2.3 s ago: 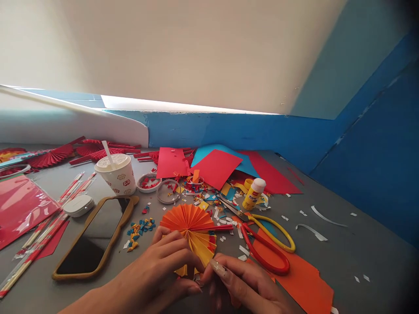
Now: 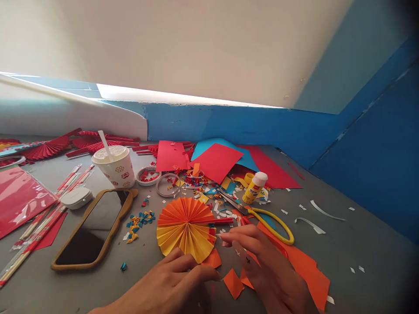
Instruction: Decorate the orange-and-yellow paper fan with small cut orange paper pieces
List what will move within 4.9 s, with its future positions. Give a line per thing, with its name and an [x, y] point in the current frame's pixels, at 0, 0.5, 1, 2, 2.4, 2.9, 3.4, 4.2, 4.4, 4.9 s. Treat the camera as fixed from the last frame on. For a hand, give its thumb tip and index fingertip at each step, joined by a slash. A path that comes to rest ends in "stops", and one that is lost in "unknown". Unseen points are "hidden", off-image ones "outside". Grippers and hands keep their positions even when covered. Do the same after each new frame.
small blue paper decoration: hidden hidden [200, 257] [194, 254] [191, 249] [195, 245] [204, 263] [207, 283] [212, 309] hidden
left hand: [203, 301]/[219, 281] [205, 298]/[214, 253] [200, 253]/[188, 223] [192, 256]/[182, 212] [189, 248]/[170, 215] [193, 242]/[175, 212] [202, 260]/[185, 225] [207, 285]/[202, 239] [211, 313]/[213, 251] outside/[220, 263]
right hand: [245, 253]/[223, 238] [244, 259]/[221, 242] [237, 259]/[207, 261] [228, 261]/[199, 257] [231, 255]/[202, 250] [222, 259]/[207, 243] [218, 269]/[218, 238] [228, 262]/[220, 235] [223, 266]/[216, 238] [222, 266]/[221, 265]

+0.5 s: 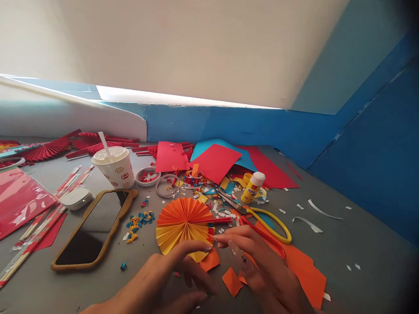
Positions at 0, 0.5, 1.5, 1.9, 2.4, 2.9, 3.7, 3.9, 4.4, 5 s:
small blue paper decoration: hidden [199, 256] [193, 252] [189, 247] [194, 244] [202, 261] [205, 281] [210, 306] hidden hidden
left hand: [203, 295]/[213, 252] [199, 251]/[187, 222] [191, 255]/[181, 211] [187, 247]/[169, 214] [192, 240]/[174, 212] [200, 258]/[184, 224] [205, 282]/[201, 238] [209, 309]/[212, 250] outside/[218, 261] outside/[225, 261]
right hand: [241, 257]/[218, 240] [234, 256]/[205, 259] [226, 258]/[197, 255] [228, 253]/[201, 248] [220, 257]/[205, 242] [216, 267]/[216, 237] [226, 260]/[218, 233] [221, 264]/[214, 236] [220, 264]/[219, 262] [230, 257]/[226, 268]

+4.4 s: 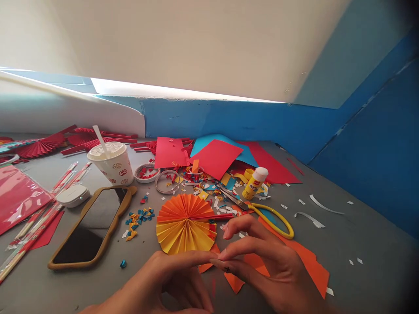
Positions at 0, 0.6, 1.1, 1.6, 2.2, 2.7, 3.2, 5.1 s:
left hand: outside/[220, 259] outside/[227, 259] [216, 313]/[220, 253] outside/[209, 236] outside/[213, 236] outside/[214, 236] outside/[213, 236] [204, 265]/[192, 220]
right hand: [223, 262]/[222, 260] [233, 254]/[229, 266] [237, 252]/[230, 265] [234, 239]/[223, 243] [228, 260]/[223, 262] [231, 258]/[222, 266] [233, 264]/[226, 266] [235, 296]/[205, 271]

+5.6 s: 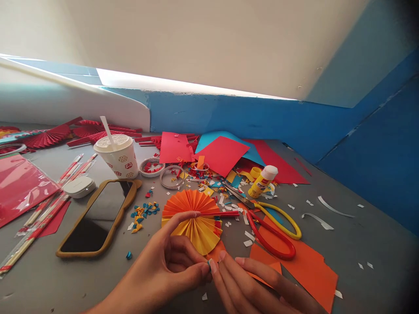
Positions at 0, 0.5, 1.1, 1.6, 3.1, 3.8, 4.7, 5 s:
small blue paper decoration: [210, 264] [209, 251] [209, 258] [209, 255] hidden hidden hidden hidden
left hand: [214, 266]/[198, 217] [210, 251]/[197, 210] [214, 263]/[200, 214] [212, 253]/[199, 213] outside/[218, 242] outside/[221, 238] outside/[220, 237] outside/[225, 242]

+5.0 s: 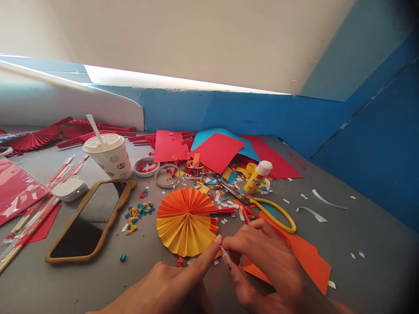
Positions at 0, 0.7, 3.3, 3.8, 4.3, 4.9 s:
small blue paper decoration: hidden hidden [208, 269] [206, 263] [207, 261] [214, 259]
left hand: outside/[220, 240] outside/[221, 242] [210, 275]/[211, 272] [210, 270]/[201, 255] [211, 267]/[201, 252] [208, 257]/[201, 260]

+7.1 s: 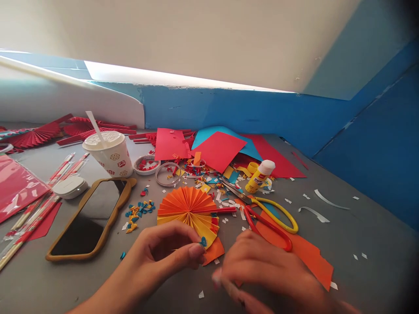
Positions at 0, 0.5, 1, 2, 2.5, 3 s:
small blue paper decoration: [204, 242] [199, 233] [196, 228] [197, 228] [196, 228] [208, 255]
left hand: [205, 247]/[203, 252] [200, 237]/[198, 244] [196, 230]/[192, 239] [196, 230]/[191, 240] [199, 231]/[194, 239] [203, 258]/[205, 264]
right hand: [233, 282]/[220, 285] [232, 276]/[220, 220] [232, 289]/[219, 223] [231, 277]/[223, 215] [232, 271]/[207, 234] [237, 251]/[217, 234]

